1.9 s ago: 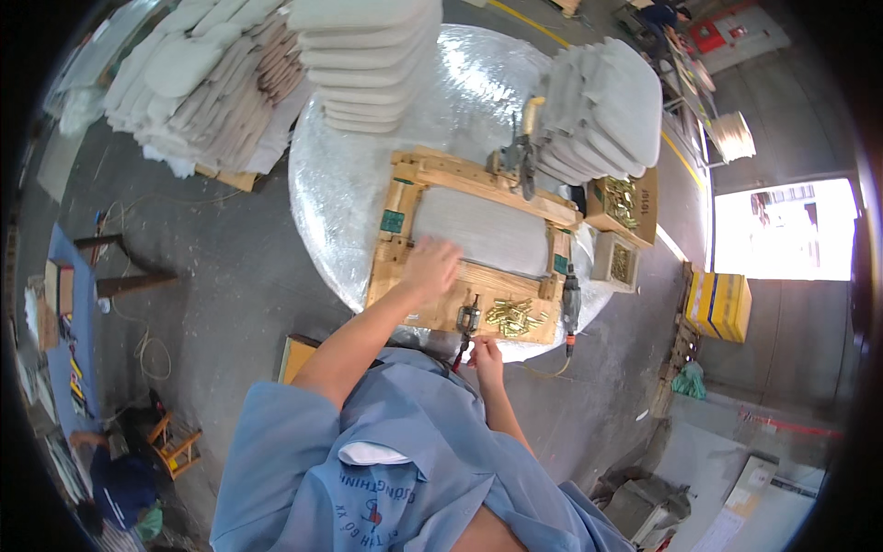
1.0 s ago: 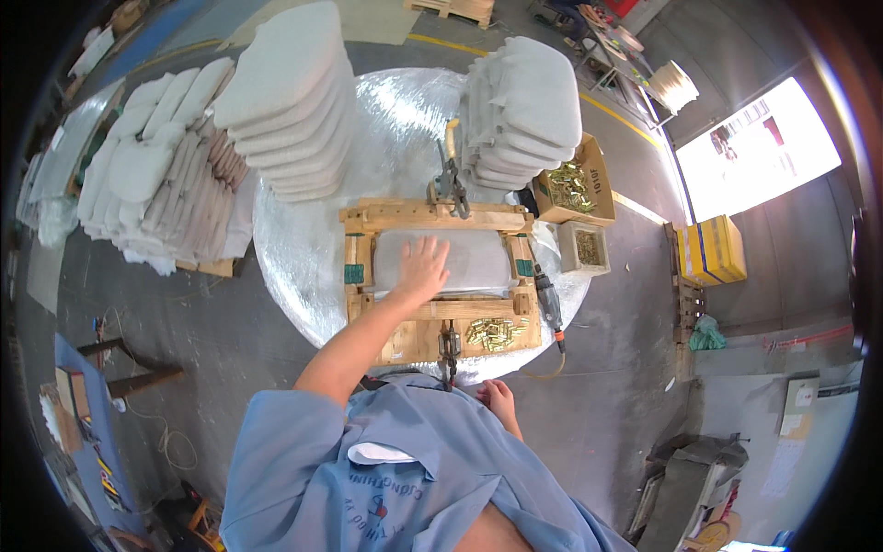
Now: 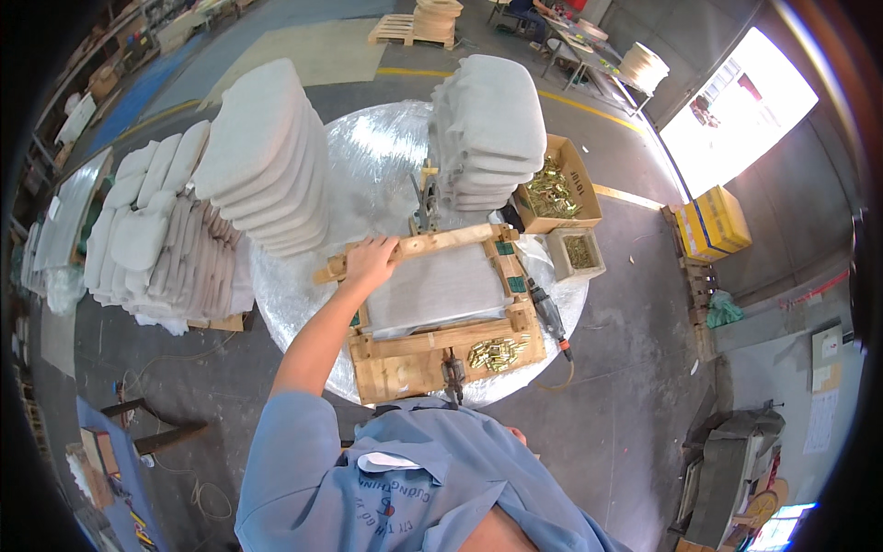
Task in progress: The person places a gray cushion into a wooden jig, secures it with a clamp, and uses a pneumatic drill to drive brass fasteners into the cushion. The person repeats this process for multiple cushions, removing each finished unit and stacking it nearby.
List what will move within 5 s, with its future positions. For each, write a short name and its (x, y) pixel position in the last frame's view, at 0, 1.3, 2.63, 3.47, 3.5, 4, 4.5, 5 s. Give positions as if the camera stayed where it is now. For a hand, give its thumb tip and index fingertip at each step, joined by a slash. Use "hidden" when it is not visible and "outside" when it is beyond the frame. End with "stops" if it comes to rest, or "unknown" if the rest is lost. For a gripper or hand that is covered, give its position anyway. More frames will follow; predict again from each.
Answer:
gray cushion: (435, 288) (435, 293) (526, 238) (504, 110) (503, 108) (515, 97) (506, 96) (506, 96)
long wooden bar: (411, 248) (317, 321) (318, 335) stops
left hand: (397, 262)/(394, 243) (332, 337)/(310, 331) (450, 283)/(443, 262) (463, 110)/(450, 119) (462, 107)/(450, 117) (469, 80)/(452, 102) (437, 125)/(425, 141) (453, 162)/(438, 165)
right hand: (502, 428)/(502, 431) (460, 288)/(449, 305) (515, 333)/(501, 321) (529, 139)/(543, 133) (528, 137)/(541, 132) (550, 116)/(555, 121) (554, 151)/(545, 148) (542, 154)/(521, 155)

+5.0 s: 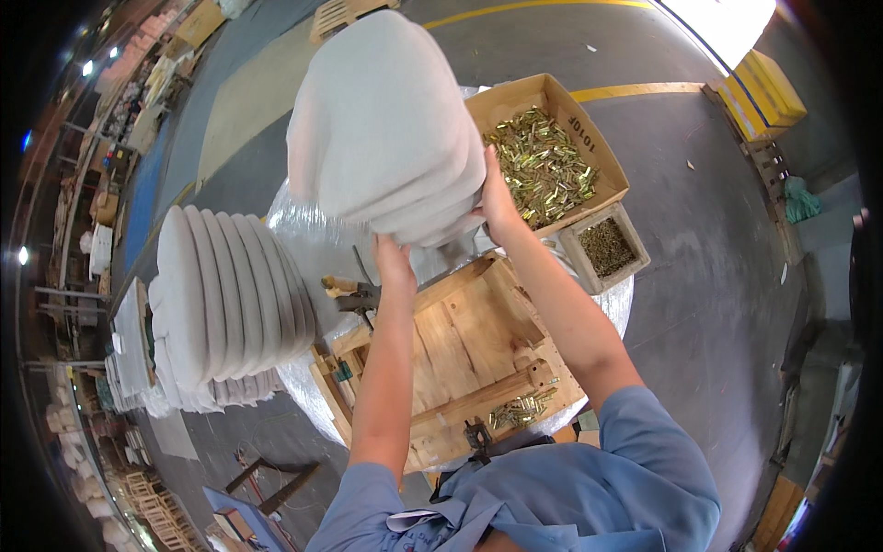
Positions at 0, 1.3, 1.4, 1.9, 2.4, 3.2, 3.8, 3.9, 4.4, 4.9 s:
gray cushion: (178, 297) (178, 297) (178, 297) (178, 297) (181, 307) (179, 319) (428, 479) (445, 471) (471, 435) (479, 363)
wooden flap with green hinges: (348, 370) (348, 370) (348, 370) (348, 370) (348, 370) (348, 370) (348, 370) (348, 370) (348, 370) (355, 388)
left hand: (380, 216)/(377, 212) (446, 408)/(454, 399) (439, 427)/(446, 422) (287, 397)/(294, 384) (184, 359)/(199, 347) (198, 390)/(191, 365) (334, 501)/(339, 461) (331, 480)/(355, 456) (382, 425)/(394, 414) (370, 402)/(340, 388)
right hand: (490, 147)/(472, 148) (519, 383)/(513, 382) (514, 410)/(508, 411) (503, 418)/(504, 415) (472, 431)/(473, 428) (464, 437)/(465, 429) (517, 388)/(476, 361) (533, 392)/(491, 361) (586, 464)/(573, 433) (565, 370)/(550, 351)

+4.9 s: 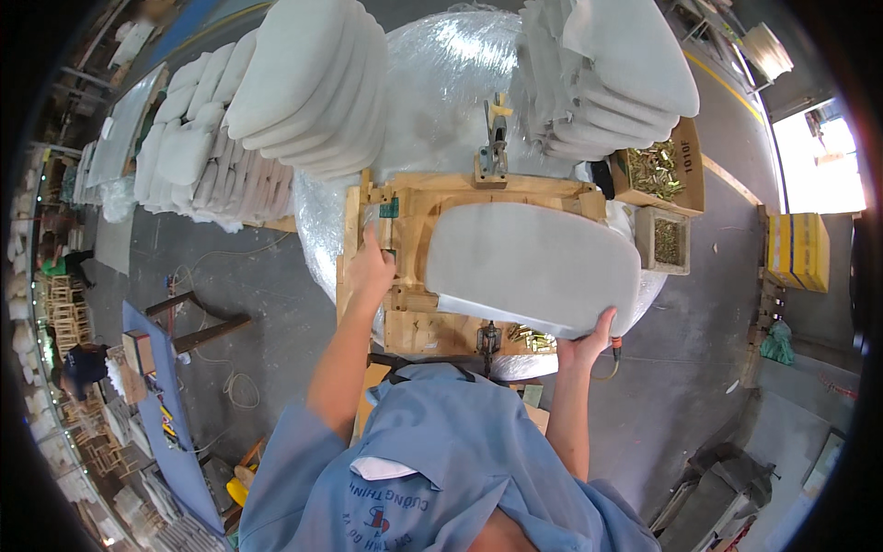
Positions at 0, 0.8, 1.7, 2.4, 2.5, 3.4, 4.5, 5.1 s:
gray cushion: (533, 268) (515, 243) (515, 240) (500, 241) (497, 239) (489, 239) stops
wooden flap with green hinges: (590, 207) (590, 207) (587, 233) (591, 230) (592, 229) (575, 233) (587, 238) (587, 238)
left hand: (395, 256)/(368, 227) (389, 264)/(368, 231) (559, 232)/(558, 203) (546, 240)/(543, 211) (551, 232)/(547, 204) (445, 194)/(432, 169) stops
right hand: (614, 310)/(598, 291) (582, 276)/(563, 260) (582, 217)/(585, 226) (591, 228)/(591, 238) (593, 224)/(595, 230) (555, 241)/(584, 223) (521, 334)/(520, 342) (506, 288)/(505, 309)

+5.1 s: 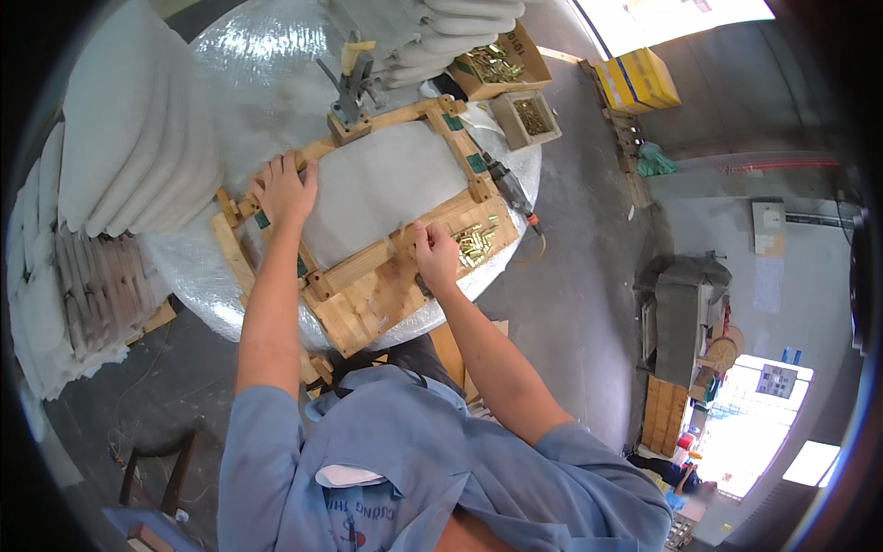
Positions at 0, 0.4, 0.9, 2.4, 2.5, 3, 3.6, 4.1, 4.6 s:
left hand: (310, 164)/(289, 152) (311, 171)/(286, 152) (320, 204)/(292, 178) (327, 183)/(294, 161) (329, 186)/(296, 163) (326, 181)/(295, 160) (328, 200)/(302, 177) (322, 194)/(299, 174) (330, 185)/(305, 168)
right hand: (417, 225)/(425, 245) (424, 213)/(427, 228) (414, 145)/(413, 116) (417, 148)/(415, 120) (420, 153)/(416, 124) (414, 146)/(411, 115) (415, 148)/(411, 124) (419, 142)/(418, 120) (524, 182)/(536, 167)

